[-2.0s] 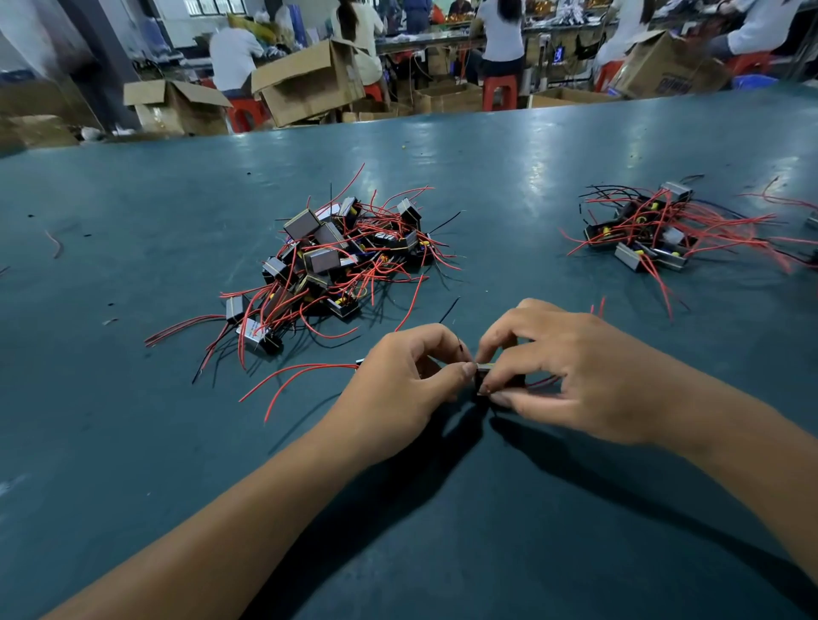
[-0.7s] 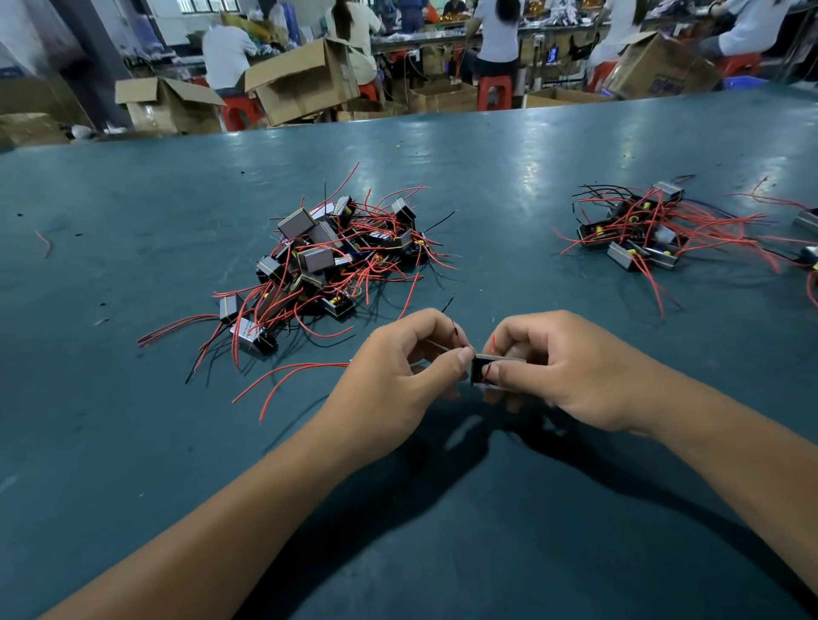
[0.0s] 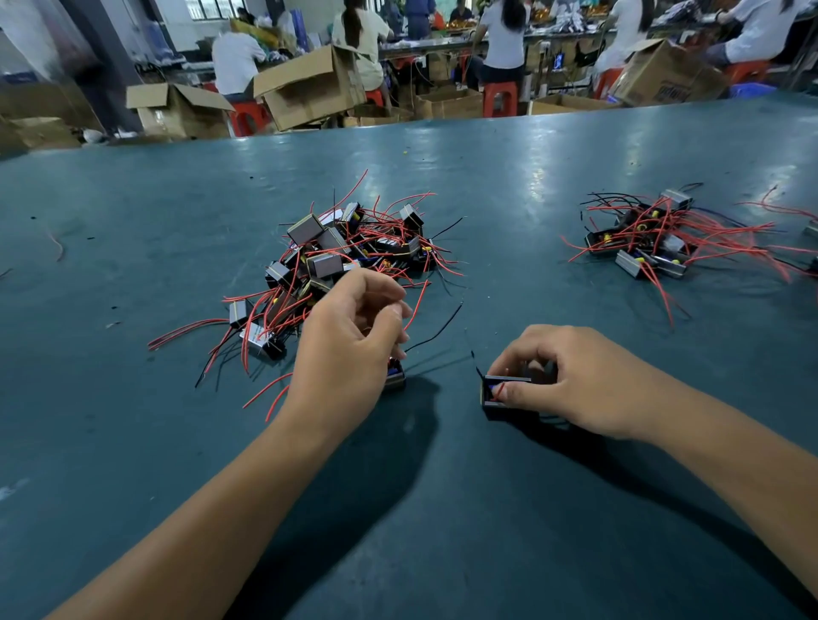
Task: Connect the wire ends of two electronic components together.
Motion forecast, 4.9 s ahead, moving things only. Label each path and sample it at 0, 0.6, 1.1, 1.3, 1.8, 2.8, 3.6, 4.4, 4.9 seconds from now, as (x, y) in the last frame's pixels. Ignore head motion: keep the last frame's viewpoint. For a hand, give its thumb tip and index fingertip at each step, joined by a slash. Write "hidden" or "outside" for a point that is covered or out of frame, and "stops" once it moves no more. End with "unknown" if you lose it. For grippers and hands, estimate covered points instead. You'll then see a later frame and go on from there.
left hand: (390, 306)/(402, 300) (323, 283)/(338, 266) (462, 364)/(468, 356) (471, 358)/(473, 358) (493, 382)/(486, 381) (442, 355)/(468, 351) (432, 330)/(438, 316) (459, 373)/(448, 365) (444, 349)/(444, 349)
right hand: (490, 393)/(494, 386) (497, 364)/(499, 374) (487, 367)/(504, 373) (488, 367)/(504, 374) (494, 366)/(501, 354) (475, 377)/(486, 378) (480, 360)/(481, 370) (487, 355)/(488, 366) (490, 350)/(491, 361)

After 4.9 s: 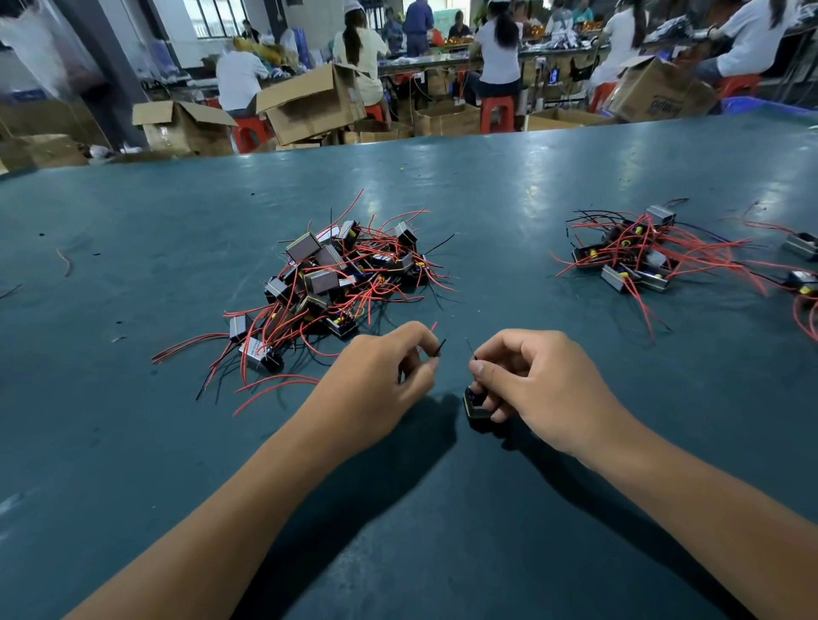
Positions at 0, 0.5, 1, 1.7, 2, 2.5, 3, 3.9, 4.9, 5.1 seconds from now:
small black electronic module with red and black wires: hidden hidden hidden hidden (395, 419) (387, 416) (388, 416) (386, 417) (380, 413) (380, 413)
left hand: (433, 361)/(432, 361) (451, 373)/(451, 374) (455, 378)/(453, 383) (455, 357)/(441, 368) (442, 345)/(437, 382) (441, 368)/(453, 350) (447, 368)/(440, 364) (443, 369)/(441, 358) (422, 342)/(430, 361) (435, 366)/(447, 344)
right hand: (475, 362)/(476, 372) (470, 358)/(463, 369) (463, 358)/(461, 370) (458, 365)/(460, 379) (455, 373)/(458, 386) (458, 377)/(458, 384) (455, 380)/(458, 390) (457, 378)/(462, 387) stops

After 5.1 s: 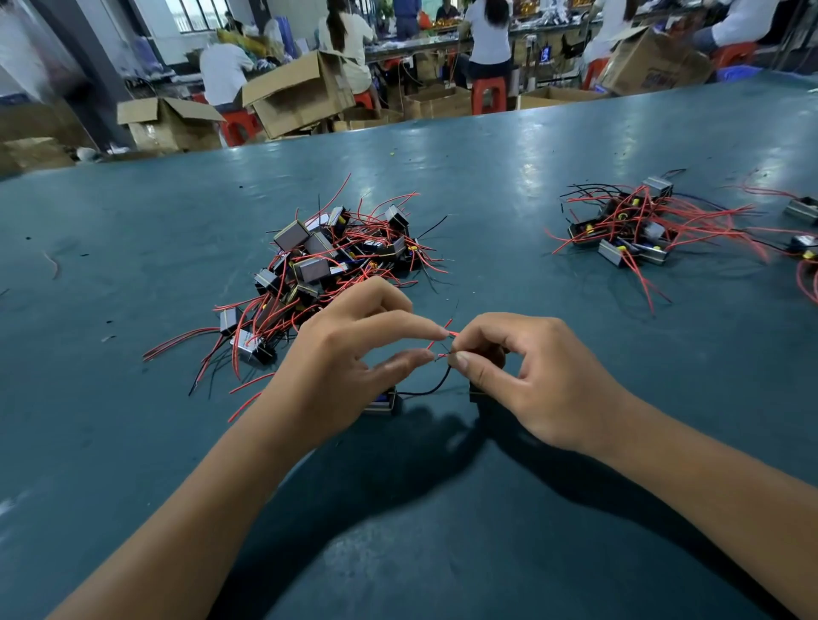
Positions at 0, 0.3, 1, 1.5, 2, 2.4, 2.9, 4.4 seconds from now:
left hand: (430, 350)/(441, 326) (438, 349)/(434, 341) (431, 337)/(437, 342) (437, 342)/(434, 329) (439, 347)/(428, 346) (433, 343)/(439, 360) (440, 352)/(437, 339) (407, 317)/(407, 329)
right hand: (456, 355)/(461, 366) (451, 359)/(456, 372) (453, 353)/(459, 364) (452, 356)/(455, 366) (452, 362)/(455, 371) (450, 356)/(456, 366) (453, 357)/(456, 368) (446, 400)/(456, 393)

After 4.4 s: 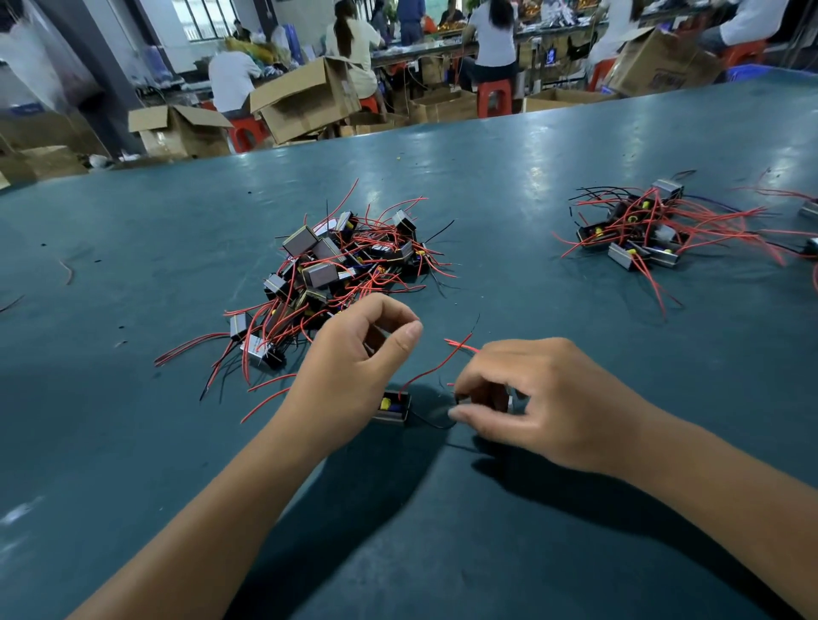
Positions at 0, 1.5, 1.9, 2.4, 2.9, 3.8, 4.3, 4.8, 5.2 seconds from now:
small black electronic module with red and black wires: (492, 404) (493, 394) (488, 398) (489, 391) (485, 388) (489, 384) (486, 392) (490, 402) (496, 404)
small black electronic module with red and black wires: (390, 407) hidden hidden (417, 414) (418, 417) (417, 416) (411, 414) (407, 415) (415, 420)
left hand: (416, 323)/(416, 335) (445, 344)/(456, 348) (458, 348)/(453, 355) (459, 350)/(457, 351) (461, 353)/(467, 364) (455, 334)/(451, 319) (465, 355)/(456, 337) (447, 338)/(447, 330) (463, 338)/(450, 351)
right hand: (455, 407)/(466, 399) (482, 347)/(488, 354) (468, 349)/(475, 360) (481, 334)/(483, 345) (478, 333)/(476, 341) (477, 334)/(476, 341) (466, 339)/(474, 352) (462, 350)/(471, 362) (462, 356)/(474, 366)

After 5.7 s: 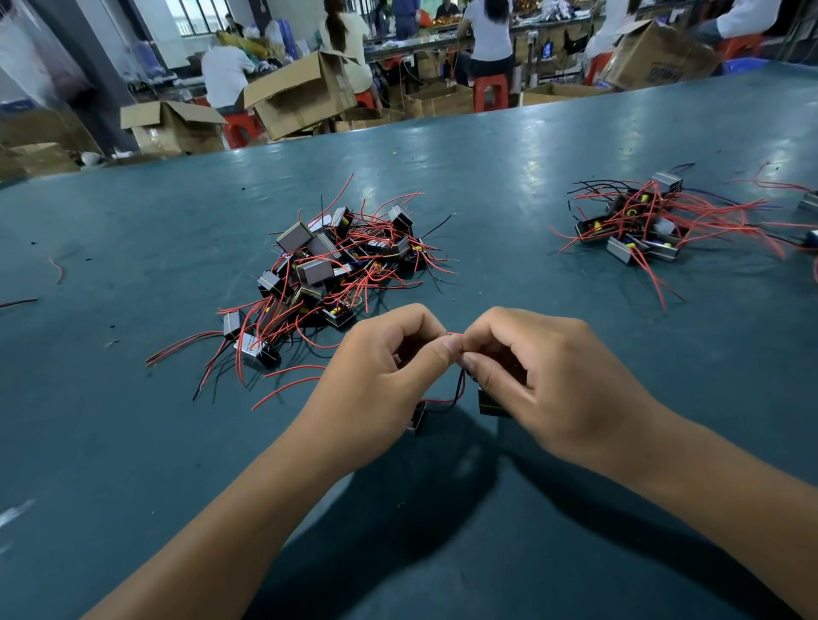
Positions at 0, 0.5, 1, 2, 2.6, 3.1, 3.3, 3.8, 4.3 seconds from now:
left hand: (459, 336)/(450, 365) (443, 332)/(441, 348) (450, 349)/(447, 344) (442, 346)/(441, 329) (446, 355)/(453, 334) (454, 351)/(447, 373) (458, 343)/(446, 371) (449, 349)/(446, 339) (454, 349)/(448, 382)

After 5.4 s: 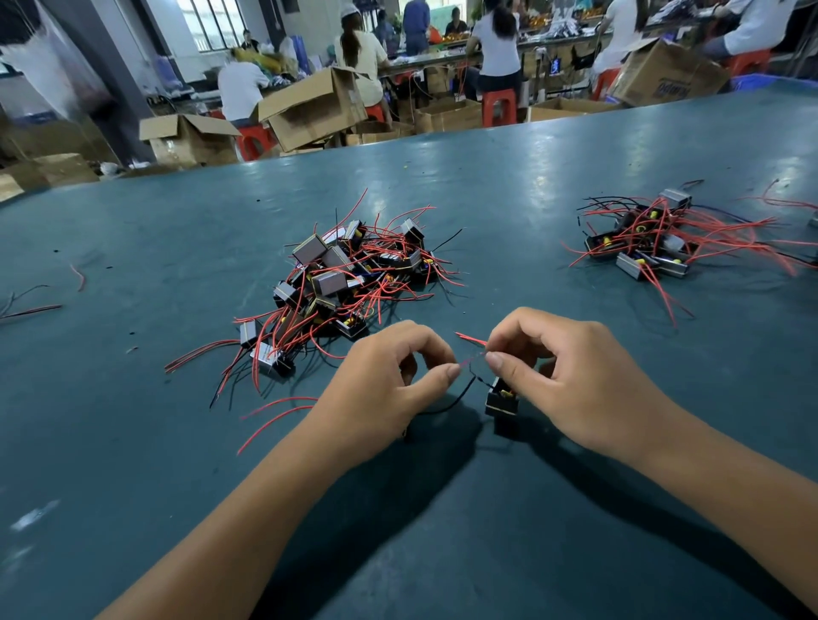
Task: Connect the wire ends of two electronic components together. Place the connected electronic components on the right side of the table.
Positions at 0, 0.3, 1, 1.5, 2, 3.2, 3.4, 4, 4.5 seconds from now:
small black electronic module with red and black wires: (502, 399) (513, 417) (512, 415) (502, 417) (506, 399) (538, 352) (528, 322) (604, 240) hidden
small black electronic module with red and black wires: (404, 432) (404, 426) (405, 413) (411, 402) (461, 424) (527, 376) (538, 356) (609, 255) hidden
left hand: (456, 367)/(448, 373) (465, 408)/(469, 396) (457, 417)/(456, 400) (430, 405)/(413, 392) (474, 407)/(449, 402) (451, 376)/(459, 373) (445, 370)/(451, 372) (440, 358)/(444, 368) (308, 315)/(289, 305)
right hand: (487, 357)/(493, 361) (497, 376)/(507, 386) (508, 400)/(506, 386) (509, 420)/(510, 399) (499, 401)/(541, 397) (508, 386)/(522, 348) (515, 369)/(529, 323) (608, 274)/(629, 231) (421, 247)/(420, 245)

